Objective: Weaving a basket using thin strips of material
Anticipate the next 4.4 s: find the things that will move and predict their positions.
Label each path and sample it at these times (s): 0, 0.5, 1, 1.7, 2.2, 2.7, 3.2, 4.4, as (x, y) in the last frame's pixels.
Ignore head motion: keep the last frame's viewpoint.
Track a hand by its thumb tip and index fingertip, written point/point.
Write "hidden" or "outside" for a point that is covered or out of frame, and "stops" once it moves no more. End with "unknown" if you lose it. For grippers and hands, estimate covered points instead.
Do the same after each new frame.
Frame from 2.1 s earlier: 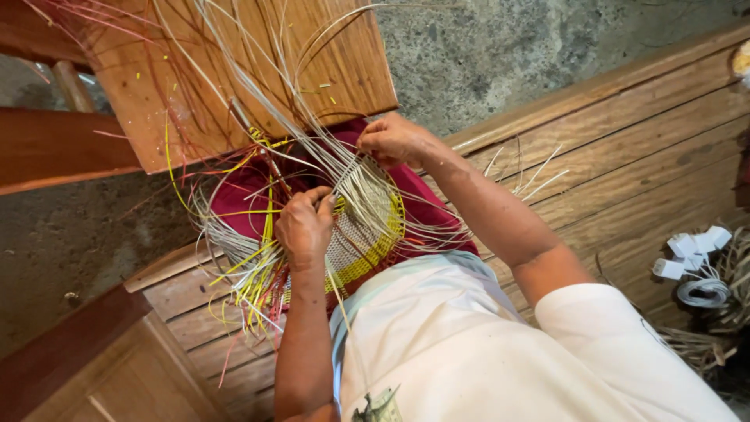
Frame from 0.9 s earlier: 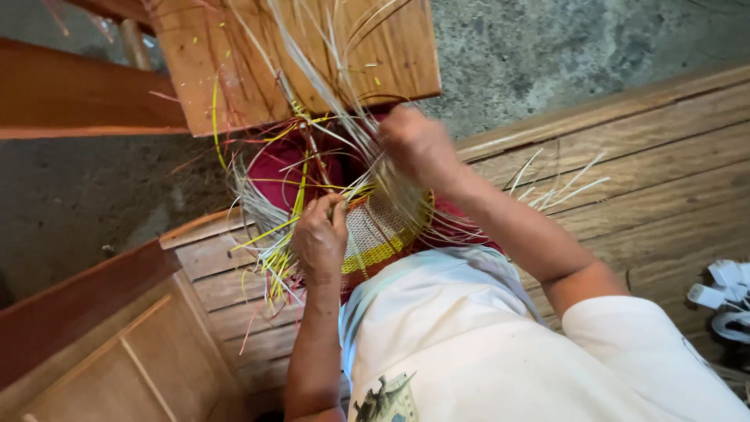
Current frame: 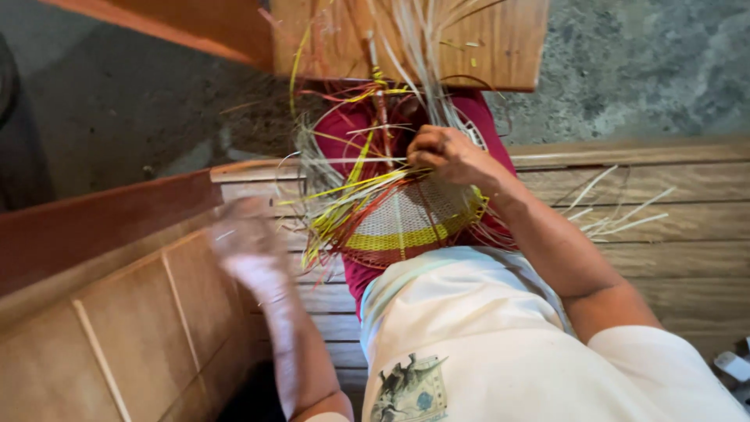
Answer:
left hand: (252, 214)/(258, 204) (349, 259)/(346, 248) (280, 256)/(282, 253) (310, 224)/(311, 218) (306, 216)/(306, 215) (303, 216)/(305, 212) (322, 228)/(316, 225) (311, 218)/(310, 212)

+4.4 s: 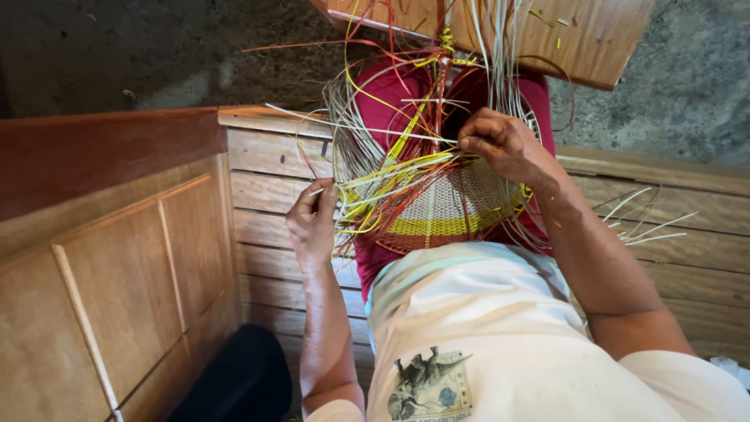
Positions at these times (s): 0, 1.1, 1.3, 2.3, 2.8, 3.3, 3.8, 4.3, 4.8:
left hand: (333, 189)/(331, 183) (338, 193)/(335, 192) (341, 194)/(339, 189) (342, 220)/(334, 203) (340, 220)/(331, 207) (335, 215)/(329, 190) (330, 223)/(333, 204) (318, 214)/(326, 201) (324, 215)/(331, 206)
right hand: (464, 147)/(464, 148) (462, 145)/(462, 146) (461, 144)/(461, 144) (469, 149)/(465, 145) (365, 197)/(362, 192) (356, 200)/(364, 198) (348, 206)/(362, 207) (347, 206)/(358, 205) (357, 199)/(362, 198)

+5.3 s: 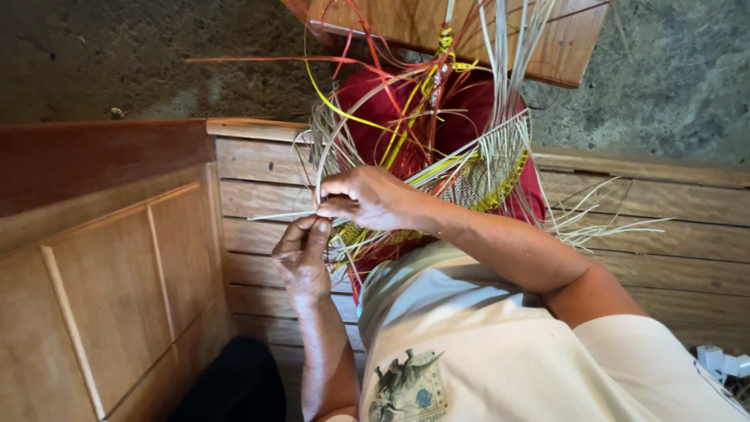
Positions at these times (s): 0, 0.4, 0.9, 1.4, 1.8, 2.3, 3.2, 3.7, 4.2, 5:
partly woven basket with white, yellow and red strips: (420, 178) (419, 179) (420, 179) (417, 162) (416, 172) (402, 193) (402, 193) (407, 192) stops
left hand: (326, 224)/(321, 223) (324, 225)/(323, 221) (325, 226)/(325, 217) (333, 230)/(331, 220) (317, 228)/(308, 223) (297, 235)/(292, 220) (311, 238)/(301, 228) (310, 224)/(301, 217) (319, 229)/(303, 218) (314, 211)/(302, 203)
right hand: (322, 209)/(323, 212) (320, 211)/(320, 210) (331, 200)/(331, 199) (326, 169)/(322, 163) (295, 205)/(300, 205) (300, 165)/(297, 167) (300, 172)/(294, 172) (307, 171)/(302, 170) (306, 166)/(302, 166) (309, 165)/(300, 164)

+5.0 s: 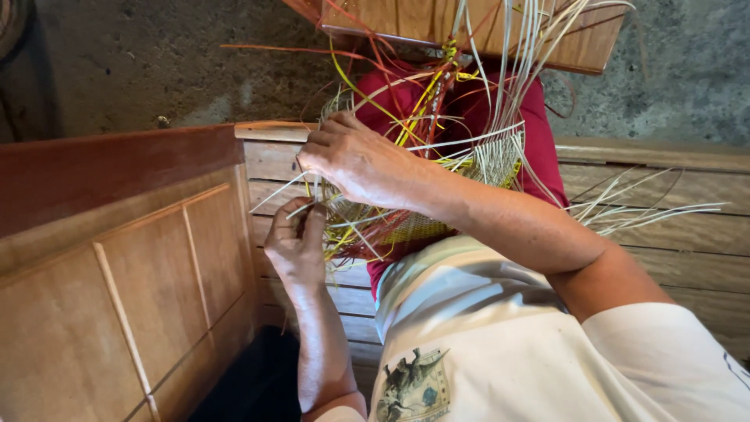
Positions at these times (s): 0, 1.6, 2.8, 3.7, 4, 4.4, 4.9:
partly woven basket with white, yellow and red strips: (416, 190) (411, 188) (412, 184) (402, 181) (414, 187) stops
left hand: (322, 208)/(311, 202) (227, 293)/(227, 281) (314, 228)/(308, 219) (318, 224)/(315, 218) (309, 224)/(315, 219) (317, 223)/(311, 211) (320, 227)/(316, 220)
right hand: (314, 165)/(306, 165) (311, 167)/(317, 169) (306, 179)/(313, 175) (312, 246)/(313, 243) (322, 211)/(320, 209) (321, 208)/(317, 204) (324, 202)/(325, 199)

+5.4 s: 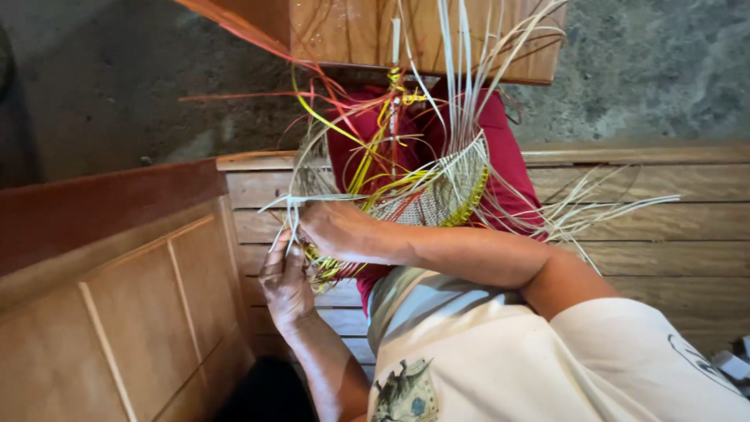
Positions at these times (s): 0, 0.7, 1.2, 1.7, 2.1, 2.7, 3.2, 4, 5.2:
left hand: (298, 245)/(284, 229) (298, 247)/(286, 230) (298, 241)/(289, 226) (294, 240)/(286, 229) (294, 241)/(284, 228) (293, 243)/(290, 238) (305, 254)/(305, 250) (296, 244)/(286, 236) (295, 232)/(288, 223)
right hand: (307, 232)/(310, 230) (307, 237)/(311, 237) (312, 234)/(318, 237) (310, 233)/(318, 237) (302, 236)/(307, 238) (310, 233)/(306, 229) (320, 242)/(304, 232) (334, 247)/(335, 244) (338, 224)/(339, 225)

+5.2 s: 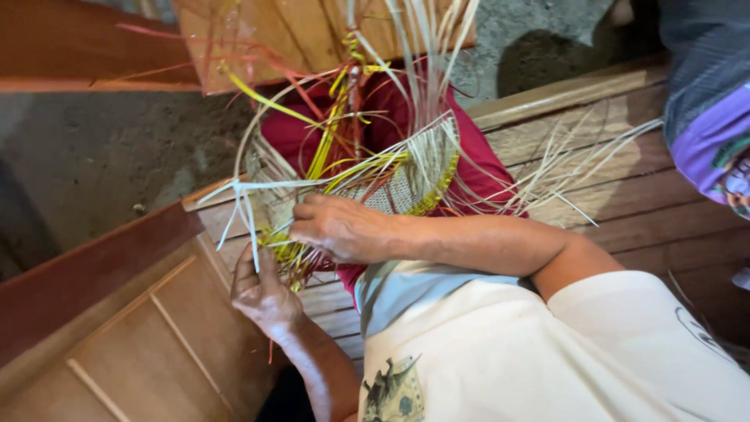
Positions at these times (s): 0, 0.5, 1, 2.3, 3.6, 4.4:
right hand: (302, 237)/(304, 237) (287, 243)/(287, 242) (276, 237)/(274, 236) (274, 232)/(254, 233) (284, 234)/(292, 236) (293, 257)/(291, 253)

